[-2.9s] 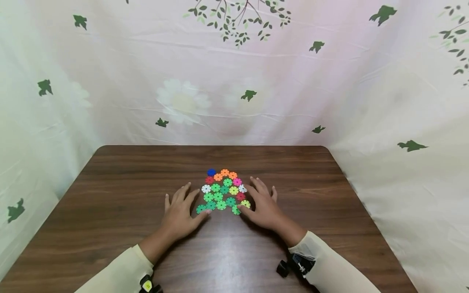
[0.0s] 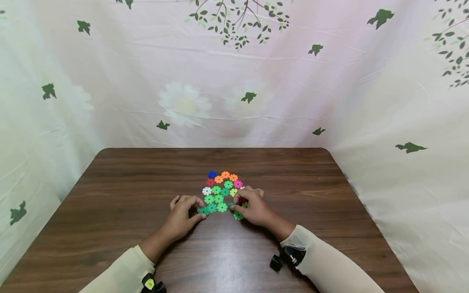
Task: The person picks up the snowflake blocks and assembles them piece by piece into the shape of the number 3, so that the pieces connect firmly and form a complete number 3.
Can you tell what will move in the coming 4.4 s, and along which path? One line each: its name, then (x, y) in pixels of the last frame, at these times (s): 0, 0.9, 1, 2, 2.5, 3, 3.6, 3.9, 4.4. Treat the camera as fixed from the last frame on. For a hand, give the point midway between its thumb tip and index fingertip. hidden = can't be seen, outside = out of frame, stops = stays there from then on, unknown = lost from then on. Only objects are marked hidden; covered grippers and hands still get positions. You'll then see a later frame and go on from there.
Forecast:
dark green snowflake block: (203, 211) (206, 205) (206, 205) (214, 203) (214, 205) (214, 206) (211, 207) stops
dark green snowflake block: (232, 206) (228, 202) (227, 202) (225, 202) (224, 204) (223, 206) stops
left hand: (206, 215) (210, 208) (210, 207) (220, 205) (219, 208) stops
right hand: (236, 209) (228, 203) (228, 203) (228, 204) (226, 206) (225, 208) (228, 211) (227, 215) (225, 215)

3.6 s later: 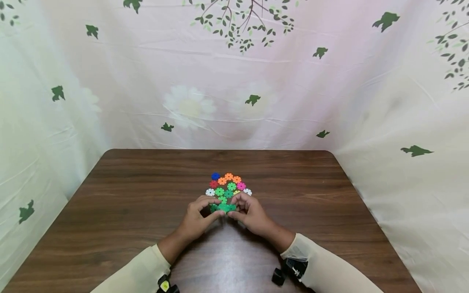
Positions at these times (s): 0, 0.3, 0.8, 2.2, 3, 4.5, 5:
light green snowflake block: hidden hidden hidden (241, 215) (231, 208) (229, 212) (228, 215)

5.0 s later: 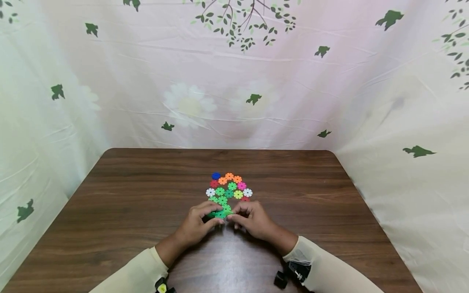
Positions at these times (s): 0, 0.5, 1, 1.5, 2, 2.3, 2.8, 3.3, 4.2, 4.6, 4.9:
dark green snowflake block: (212, 215) (208, 212) (207, 214) (206, 211) (205, 210) stops
dark green snowflake block: (221, 214) (217, 211) (216, 212) (214, 210) (213, 209) (213, 208) (212, 208) stops
light green snowflake block: (229, 215) (226, 211) (225, 211) (223, 210) (222, 208) (220, 206) (219, 205) (218, 203) hidden hidden hidden
light green snowflake block: (226, 209) (226, 209) (226, 209) (226, 209) (226, 209) (227, 208) (229, 203) (227, 199) (224, 202) stops
left hand: (226, 217) (224, 213) (224, 214) (222, 212) stops
right hand: (232, 221) (231, 218) (233, 215) (230, 211) (227, 210) (229, 212) (229, 206) (228, 200) (224, 203) stops

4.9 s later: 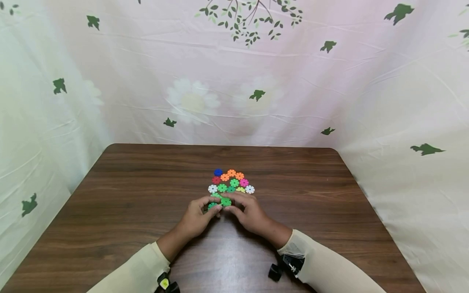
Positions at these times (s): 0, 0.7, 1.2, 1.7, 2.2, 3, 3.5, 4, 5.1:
dark green snowflake block: (205, 209) (206, 212) (205, 212) (206, 214) (206, 212) (209, 226) (197, 215) (196, 218) (198, 219)
light green snowflake block: hidden (218, 204) (219, 205) (219, 207) (218, 203) (212, 208) (199, 199) (200, 201) (205, 208)
dark green snowflake block: hidden hidden hidden hidden hidden hidden (218, 206) (218, 206) (222, 197)
left hand: (224, 206) (225, 207) (225, 207) (226, 208) (223, 205) (224, 206) (212, 197) (212, 199) (213, 201)

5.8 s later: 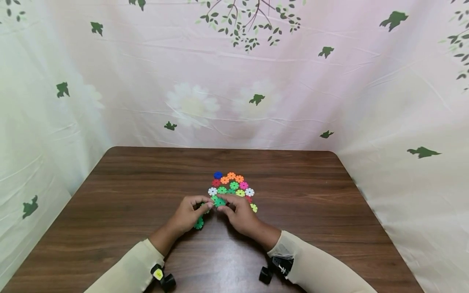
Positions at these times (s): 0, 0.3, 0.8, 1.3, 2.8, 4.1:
dark green snowflake block: (199, 223) (198, 225) (198, 223) (206, 229) (210, 231) (220, 246)
dark green snowflake block: hidden hidden hidden (207, 221) (209, 223) (217, 237)
light green snowflake block: hidden hidden hidden (209, 215) (208, 217) (217, 230)
dark green snowflake block: (220, 203) (220, 204) (220, 204) (218, 200) (214, 200) (224, 213)
light green snowflake block: hidden hidden hidden hidden (225, 204) (234, 210)
left hand: (216, 206) (216, 208) (216, 207) (217, 203) (218, 201) (227, 212)
right hand: (218, 203) (218, 205) (218, 205) (223, 199) (227, 209) (237, 212)

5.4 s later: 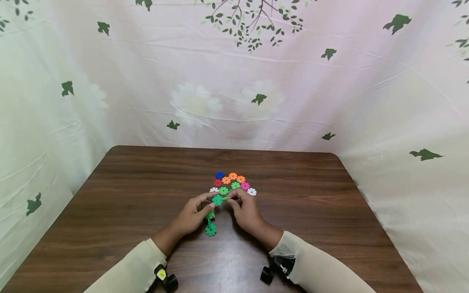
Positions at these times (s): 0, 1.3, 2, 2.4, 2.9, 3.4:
right hand: (229, 200) (231, 199) (233, 197) stops

